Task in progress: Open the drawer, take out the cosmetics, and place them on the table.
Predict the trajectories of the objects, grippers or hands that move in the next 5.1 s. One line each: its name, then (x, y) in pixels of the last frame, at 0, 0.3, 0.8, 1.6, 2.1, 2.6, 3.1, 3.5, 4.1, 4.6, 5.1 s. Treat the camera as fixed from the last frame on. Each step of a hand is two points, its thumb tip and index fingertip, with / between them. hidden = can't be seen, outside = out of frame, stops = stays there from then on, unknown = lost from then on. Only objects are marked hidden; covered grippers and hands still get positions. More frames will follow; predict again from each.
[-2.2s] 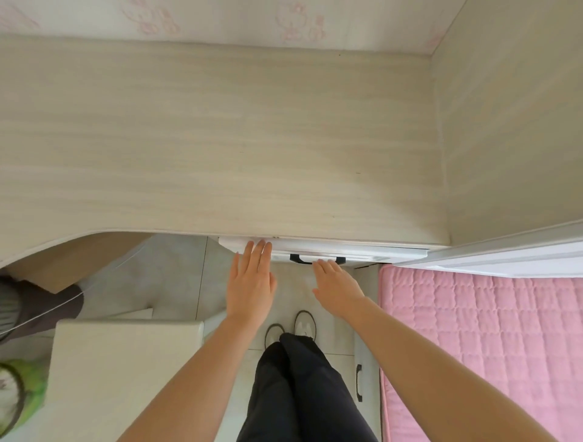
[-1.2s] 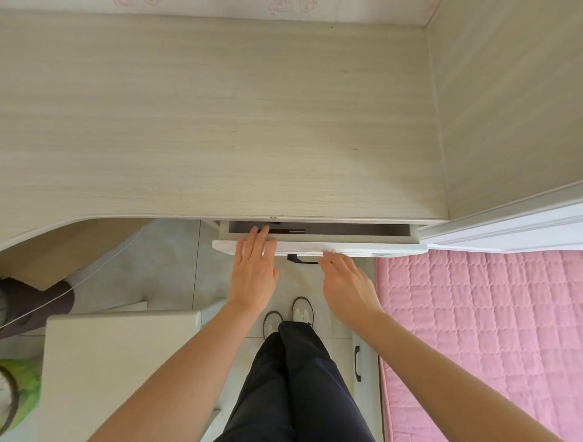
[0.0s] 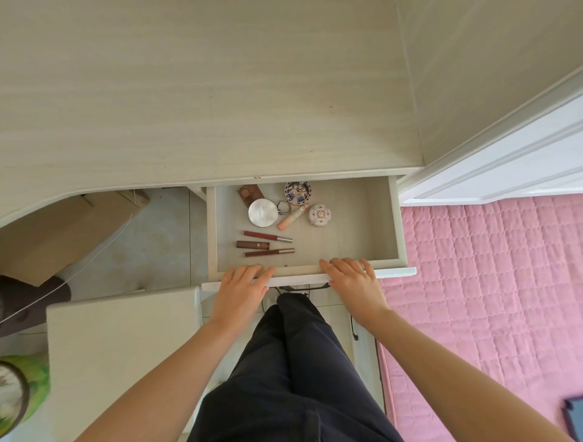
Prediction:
white drawer with black handle: (308, 277) (309, 300) (311, 306) stops
round silver compact with ring: (263, 212) (263, 212) (263, 212) (268, 210) (270, 213) (271, 226) (260, 201) (204, 131) (131, 61) (135, 78) (140, 80)
ornate blue and rose-gold compact: (298, 192) (298, 192) (298, 192) (295, 192) (292, 193) (305, 203) (304, 182) (251, 116) (170, 56) (180, 72) (191, 83)
left hand: (261, 297)/(267, 273) (268, 310)/(273, 288) (269, 287)/(270, 284) (267, 230)/(260, 215) (268, 237)/(262, 222) (268, 242)/(257, 238) (257, 217)/(247, 219) (209, 152)/(205, 157) (141, 72)/(135, 78) (141, 84)/(137, 89) (142, 79)/(136, 83)
right hand: (337, 292)/(327, 266) (337, 313)/(329, 289) (328, 294)/(326, 282) (297, 216)/(313, 205) (292, 222)/(304, 201) (307, 221)/(308, 210) (308, 200)/(309, 184) (268, 141)/(272, 125) (189, 68)/(197, 57) (198, 78)/(203, 64) (203, 81)/(210, 69)

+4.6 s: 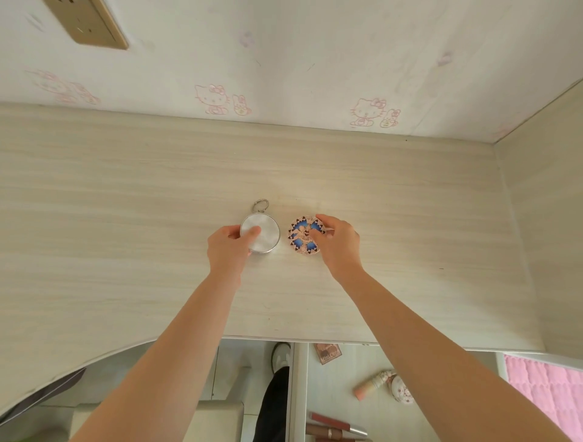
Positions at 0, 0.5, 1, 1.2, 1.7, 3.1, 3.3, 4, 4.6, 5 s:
square brown eyeshadow palette: (328, 352) (328, 352) (328, 352) (328, 352) (328, 352) (338, 364) (342, 378) (311, 354) (273, 285) (266, 280)
round white floral compact: (403, 388) (403, 388) (403, 388) (403, 388) hidden (400, 402) (406, 403) (395, 356) (317, 285) (308, 280)
left hand: (257, 229)/(249, 228) (259, 223)/(252, 227) (254, 243)/(243, 236) (268, 279)/(262, 264) (352, 399)/(348, 379) (331, 369)/(337, 353) (338, 384)/(344, 369) (308, 358)/(300, 343) (273, 284)/(263, 270) (261, 278)/(251, 263)
right hand: (313, 228)/(317, 212) (313, 226)/(318, 211) (332, 248)/(335, 229) (351, 288)/(351, 266) (413, 395)/(405, 369) (393, 409)/(404, 389) (395, 412)/(408, 391) (383, 365)/(395, 336) (308, 297)/(314, 267) (304, 286)/(310, 258)

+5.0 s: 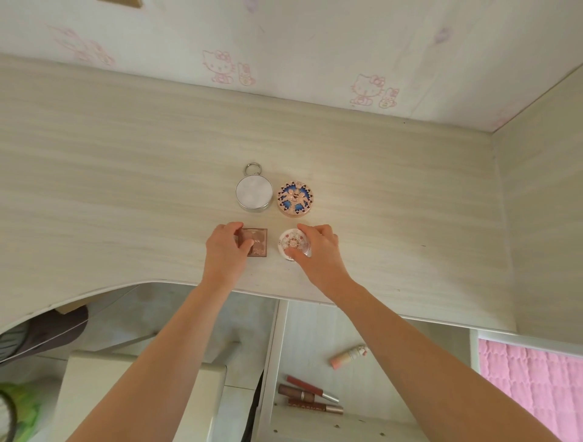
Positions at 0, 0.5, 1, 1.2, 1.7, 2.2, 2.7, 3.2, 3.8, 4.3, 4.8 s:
square brown eyeshadow palette: (253, 242) (256, 242) (254, 226) stops
round white floral compact: (293, 243) (292, 242) (288, 228) stops
slim red lip pencil with silver cap: (312, 389) (312, 389) (312, 389) (312, 389) (312, 389) (312, 389) (319, 392) (317, 371) (317, 349) (308, 373) (305, 376)
peach cosmetic tube with ornate cap: (349, 356) (349, 356) (349, 356) (349, 356) (349, 356) (349, 356) (345, 359) (349, 356) (360, 377) (335, 394) (336, 398)
left hand: (249, 238)/(241, 224) (263, 259)/(261, 242) (262, 241)/(260, 226) (261, 242)/(260, 224) (290, 318)/(292, 302) (321, 400)/(330, 379) (312, 397)/(321, 391) (317, 378)/(321, 372) (325, 368)/(327, 352) (301, 391)/(303, 383) (310, 398)/(302, 386)
right hand: (288, 248)/(297, 224) (289, 259)/(301, 226) (286, 243)/(298, 211) (284, 245)/(299, 212) (331, 318)/(336, 288) (360, 383)/(357, 350) (360, 379)/(342, 355) (367, 371)/(355, 355) (347, 382)/(352, 390) (332, 403)/(329, 406) (334, 404)/(336, 410)

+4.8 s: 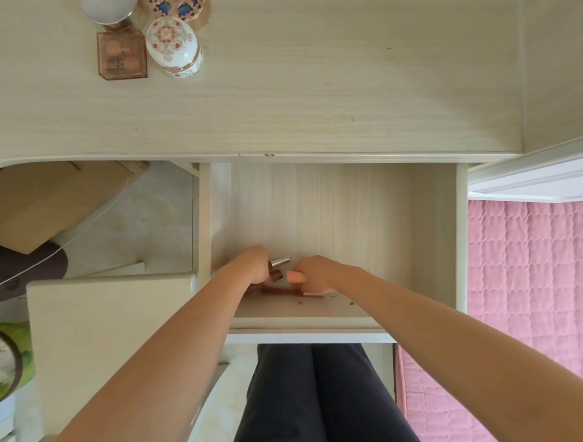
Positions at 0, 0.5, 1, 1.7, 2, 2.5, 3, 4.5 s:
slim red lip pencil with silver cap: (271, 265) (269, 251) (266, 250) (277, 206) (263, 130) (254, 27) (257, 44) (254, 37)
short brown lipstick tube: (271, 277) (280, 258) (281, 247) (297, 197) (279, 116) (267, 36) (269, 34) (268, 29)
long brown makeup pencil with gold cap: (291, 292) (308, 287) (353, 264) (365, 185) (343, 114) (296, 40) (282, 35) (282, 30)
peach cosmetic tube with ornate cap: (302, 278) (319, 276) (390, 276) (388, 202) (361, 126) (311, 43) (302, 41) (296, 33)
left hand: (272, 282)/(265, 273) (283, 249)/(286, 252) (280, 239)/(287, 239) (292, 190)/(302, 180) (274, 107)/(287, 102) (260, 17)/(266, 27) (266, 17)/(268, 28) (236, 26)/(246, 30)
right hand: (300, 284)/(303, 289) (324, 287)/(314, 289) (358, 295)/(344, 272) (356, 187)/(344, 179) (336, 113)/(328, 103) (287, 37)/(287, 35) (287, 36)/(289, 37) (310, 13)/(307, 16)

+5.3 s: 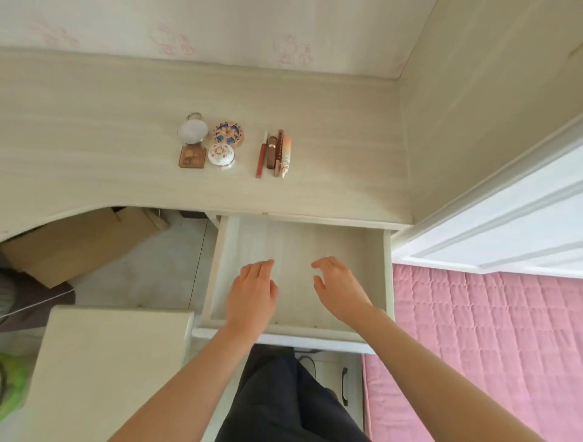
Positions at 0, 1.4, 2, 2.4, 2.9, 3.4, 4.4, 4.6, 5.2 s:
white drawer with black handle: (293, 340) (301, 329) (300, 279) (301, 274) (300, 275) (301, 274) (303, 234) stops
left hand: (271, 281)/(270, 260) (270, 348)/(291, 316) (275, 287)/(292, 264) (283, 274)/(288, 258) (252, 267)/(251, 270) (251, 261)/(248, 263) (249, 223)/(259, 225) (249, 221)/(259, 223) (259, 221)/(264, 221)
right hand: (318, 275)/(311, 263) (344, 358)/(321, 320) (345, 292)/(321, 266) (338, 280)/(325, 267) (360, 278)/(356, 283) (356, 276)/(359, 273) (358, 242)/(354, 240) (358, 242)/(353, 241) (355, 234)/(352, 235)

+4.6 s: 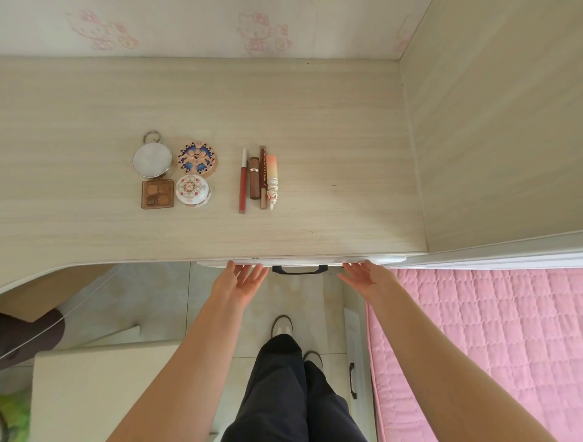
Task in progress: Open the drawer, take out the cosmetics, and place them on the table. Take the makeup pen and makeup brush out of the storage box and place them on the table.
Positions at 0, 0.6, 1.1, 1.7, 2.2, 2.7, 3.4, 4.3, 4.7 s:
left hand: (238, 260)/(249, 260) (250, 261)/(255, 259) (320, 331)/(320, 320) outside/(424, 418) outside outside outside outside outside
right hand: (365, 269)/(357, 265) (360, 262)/(356, 261) (382, 335)/(370, 330) outside outside outside outside outside outside

